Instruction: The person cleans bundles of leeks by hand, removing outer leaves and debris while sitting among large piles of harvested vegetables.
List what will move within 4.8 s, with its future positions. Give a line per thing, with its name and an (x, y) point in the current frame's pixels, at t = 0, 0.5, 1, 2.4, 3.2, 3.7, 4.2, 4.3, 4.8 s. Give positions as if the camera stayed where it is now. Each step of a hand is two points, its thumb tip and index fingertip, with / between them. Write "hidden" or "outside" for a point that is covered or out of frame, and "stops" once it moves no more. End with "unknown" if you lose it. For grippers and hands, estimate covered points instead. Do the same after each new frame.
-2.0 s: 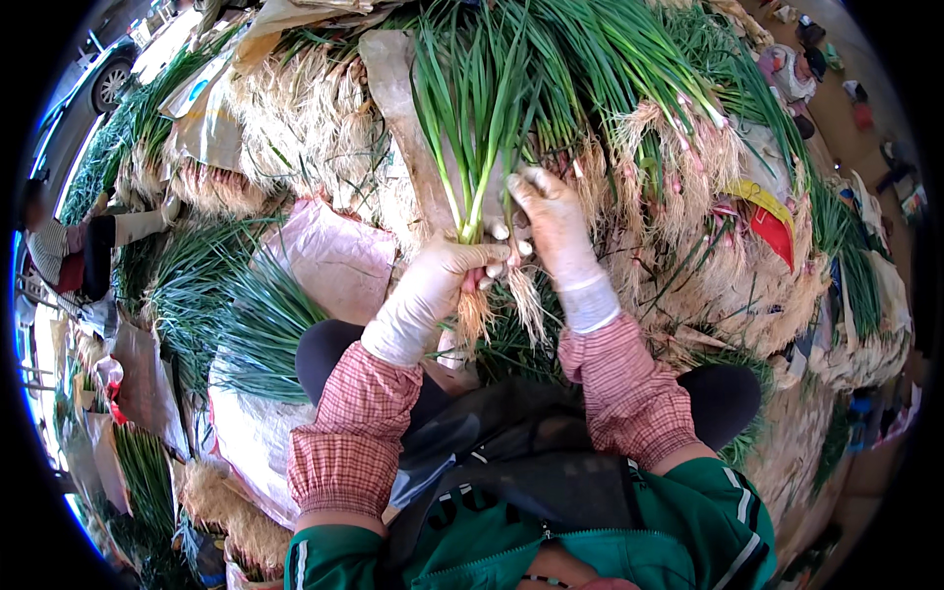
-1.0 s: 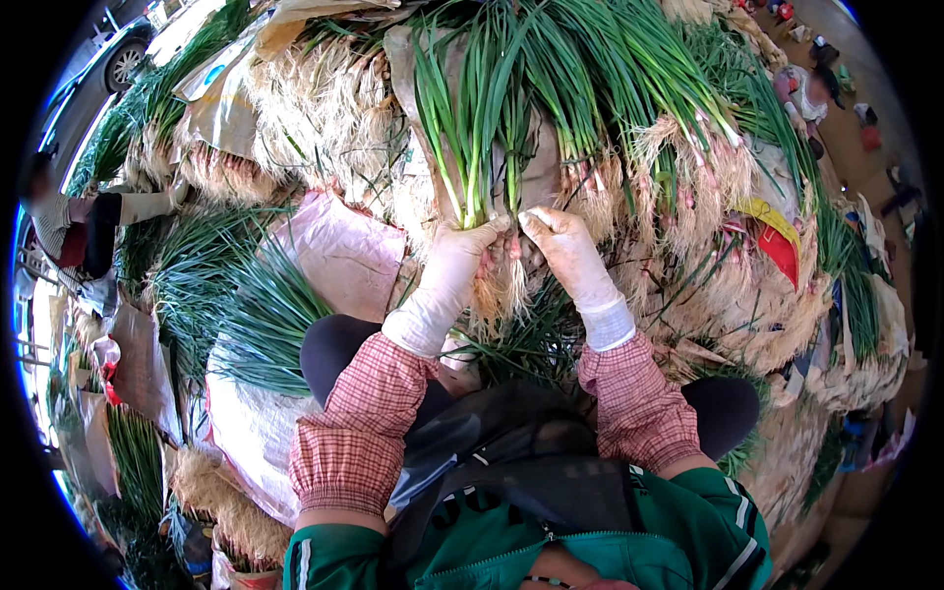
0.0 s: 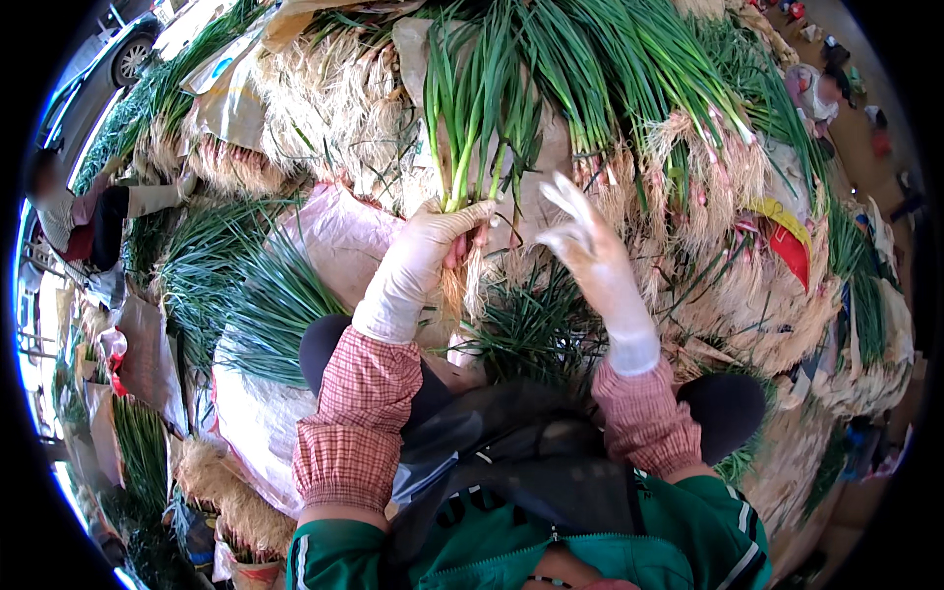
bunch of leeks: (466, 145) (474, 143) (477, 147) (508, 145) (523, 151) (519, 158) (506, 146) (516, 150) (526, 156)
left hand: (491, 206)/(488, 223) (497, 213)/(485, 214) (510, 218)/(508, 216) (528, 210)/(542, 209) (562, 219)/(562, 223) (554, 222)/(553, 238) (554, 202)/(550, 213) (562, 213)/(550, 227) (564, 238)/(553, 242)
right hand: (545, 242)/(555, 191) (541, 233)/(547, 223) (520, 187)/(513, 190) (628, 203)/(629, 187) (592, 230)/(584, 236) (573, 260)/(574, 242) (611, 196)/(618, 197) (589, 225)/(591, 229) (582, 201)/(575, 200)

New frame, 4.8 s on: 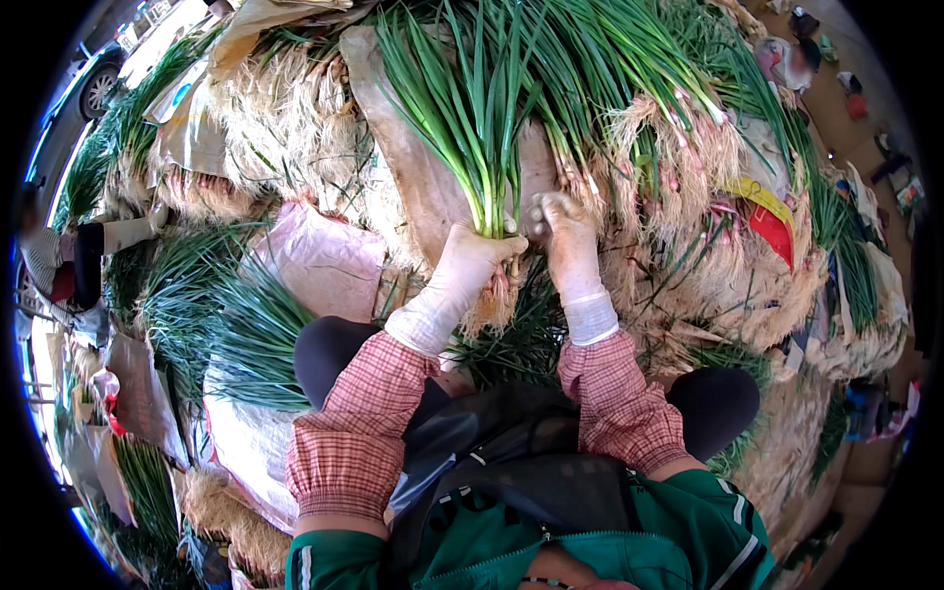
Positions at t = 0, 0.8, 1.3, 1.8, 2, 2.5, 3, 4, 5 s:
bunch of leeks: (479, 159) (481, 159) (459, 154) (471, 161) (448, 148) (456, 151) (474, 158) (488, 170) (471, 159)
left hand: (527, 240)/(517, 246) (520, 233)/(518, 239) (518, 219)/(522, 219) (509, 230)/(513, 230) (498, 215)/(500, 216) (507, 216)/(502, 229) (510, 223)/(515, 218) (531, 247)/(526, 255) (514, 219)/(519, 207)
right hand: (545, 198)/(537, 197) (538, 202)/(527, 197) (557, 183)/(567, 186) (521, 202)/(512, 199) (505, 299)/(497, 301) (514, 251)/(521, 247) (537, 170)/(503, 171) (542, 267)/(534, 262) (571, 199)/(578, 195)

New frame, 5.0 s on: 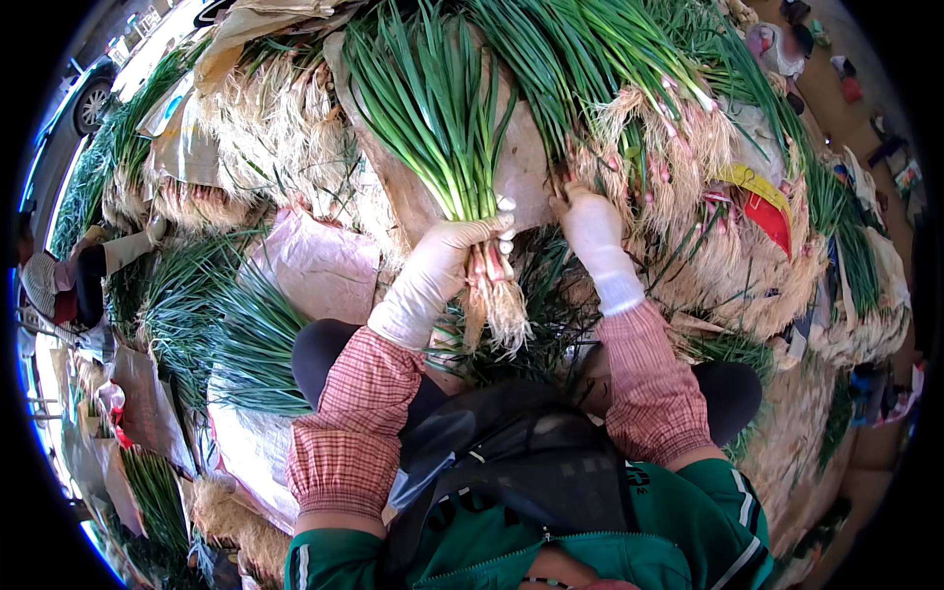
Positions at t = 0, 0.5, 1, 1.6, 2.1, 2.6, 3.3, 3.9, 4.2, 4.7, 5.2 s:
bunch of leeks: (459, 159) (465, 157) (460, 161) (456, 189) (463, 178) (475, 178) (453, 171) (460, 171) stops
single leek: hidden hidden hidden (518, 392) (640, 208) (532, 186) (518, 178) hidden hidden hidden hidden
left hand: (503, 219)/(509, 206) (509, 230)/(507, 240) (499, 227)/(502, 235) (482, 231)/(490, 229) (505, 235)/(517, 230) (514, 252)/(521, 260) (499, 231)/(515, 233) (496, 233)/(511, 234) (499, 240)/(511, 241) (491, 240)/(507, 236) (498, 238)/(519, 238)
right hand: (563, 196)/(570, 191) (520, 187)/(505, 188) (574, 259)/(563, 258) (487, 371)/(490, 377) (652, 207)/(632, 192) (529, 202)/(533, 190) (540, 223)/(540, 213) (532, 233)/(530, 246) (528, 242)/(529, 250) (533, 241)/(528, 244) (515, 205)/(509, 209)

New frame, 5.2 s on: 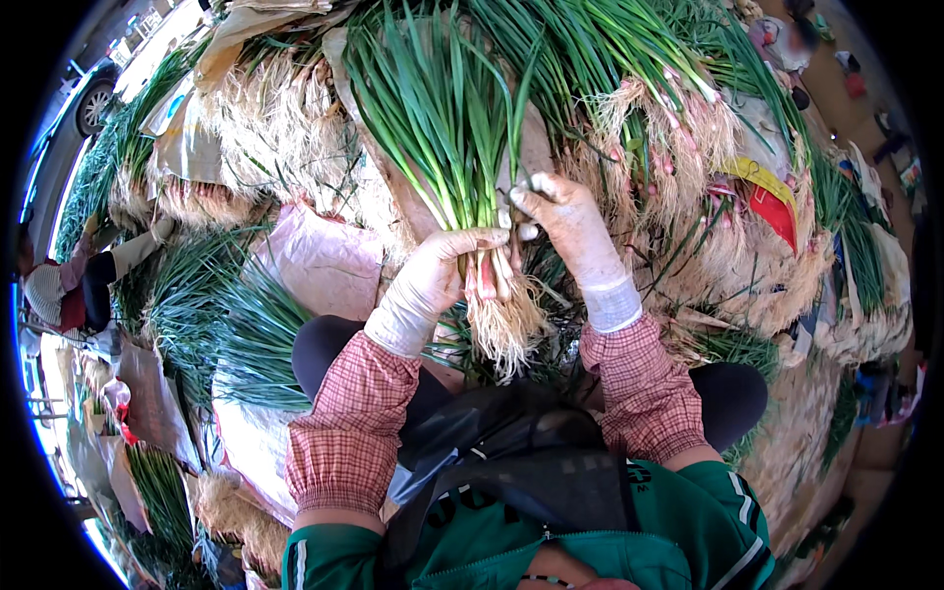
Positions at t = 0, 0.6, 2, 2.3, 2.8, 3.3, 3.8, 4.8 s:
bunch of leeks: (462, 165) (421, 174) (518, 168) (460, 140) (467, 143) (469, 147) (483, 147) (479, 147)
left hand: (498, 230)/(519, 230) (447, 247)/(453, 227) (532, 217)/(554, 192) (483, 180)/(520, 180) (523, 208)/(523, 222) (515, 218)/(513, 238) (527, 221)/(520, 239) (530, 213)/(528, 233)
right hand: (515, 197)/(509, 201) (794, 110)/(796, 110) (767, 419)/(765, 416) (774, 340)/(782, 324) (527, 233)/(525, 232) (525, 208)/(537, 209) (537, 170)/(532, 171) (538, 229)/(539, 235)

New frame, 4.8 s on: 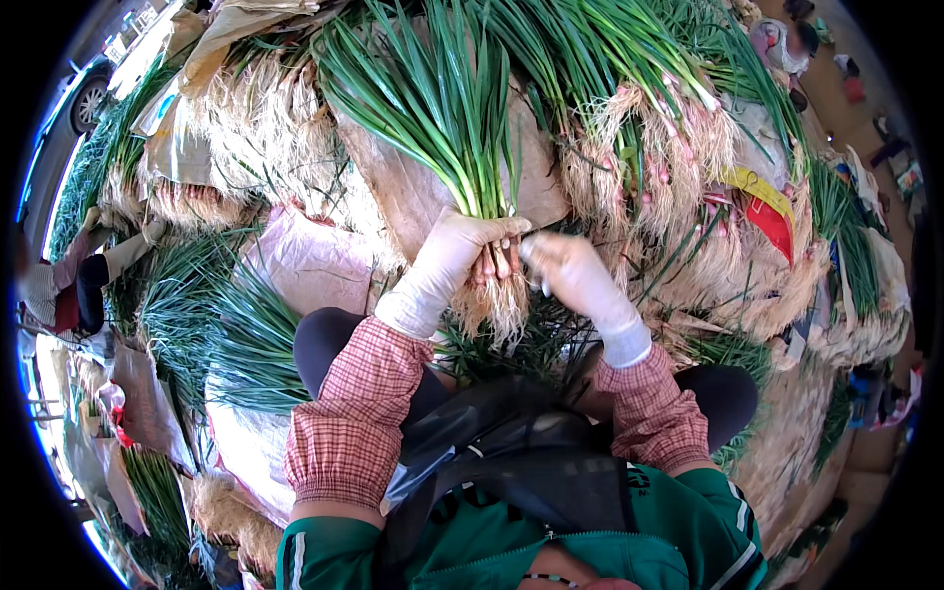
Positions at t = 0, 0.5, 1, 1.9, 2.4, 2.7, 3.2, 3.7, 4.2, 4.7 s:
bunch of leeks: (466, 155) (468, 162) (463, 160) (455, 120) (455, 128) (459, 136) (457, 137) (466, 146) (477, 150) (461, 143)
left hand: (518, 224)/(516, 243) (510, 224)/(518, 241) (502, 221)/(504, 235) (493, 175)/(497, 163) (496, 186)/(505, 193) (512, 188)/(505, 214) (490, 197)/(489, 214) (506, 218)/(506, 213) (511, 220)/(500, 232) (495, 205)/(494, 217)
right hand: (527, 239)/(528, 244) (543, 238)/(536, 232) (520, 293)/(521, 293) (758, 417)/(762, 413) (568, 129)/(574, 128) (519, 217)/(527, 209) (489, 176)/(495, 128) (548, 219)/(551, 218) (528, 216)/(527, 206) (557, 233)/(561, 222)

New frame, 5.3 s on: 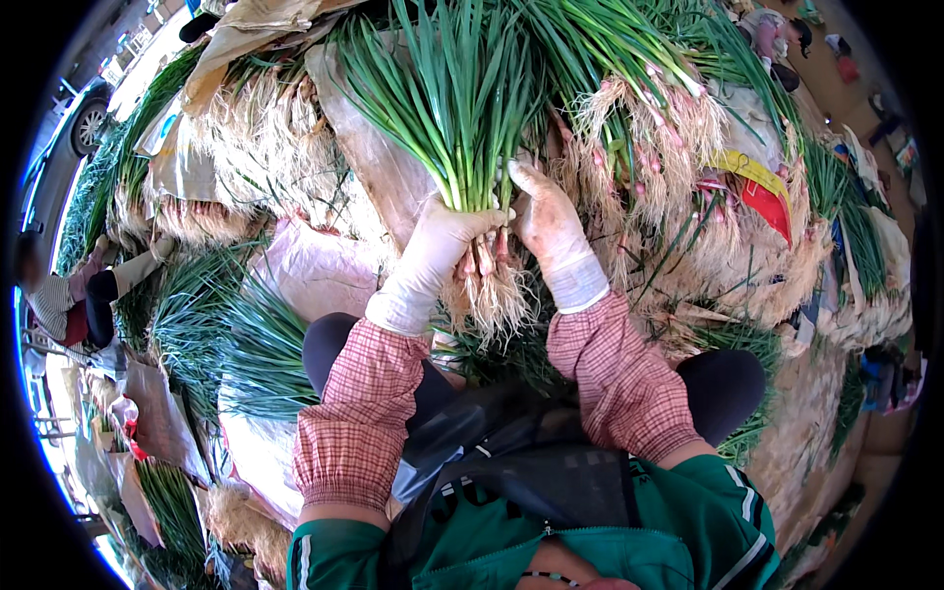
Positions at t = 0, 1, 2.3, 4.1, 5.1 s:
bunch of leeks: (463, 147) (445, 151) (466, 142) (461, 151) (433, 155)
left hand: (504, 211)/(501, 218) (486, 198)/(497, 208) (494, 186)/(514, 188) (509, 227)/(504, 221) (481, 211)/(498, 207)
right hand: (523, 160)/(497, 151) (563, 260)/(556, 249) (505, 207)/(511, 197) (509, 191)/(515, 186) (569, 311)/(565, 305)

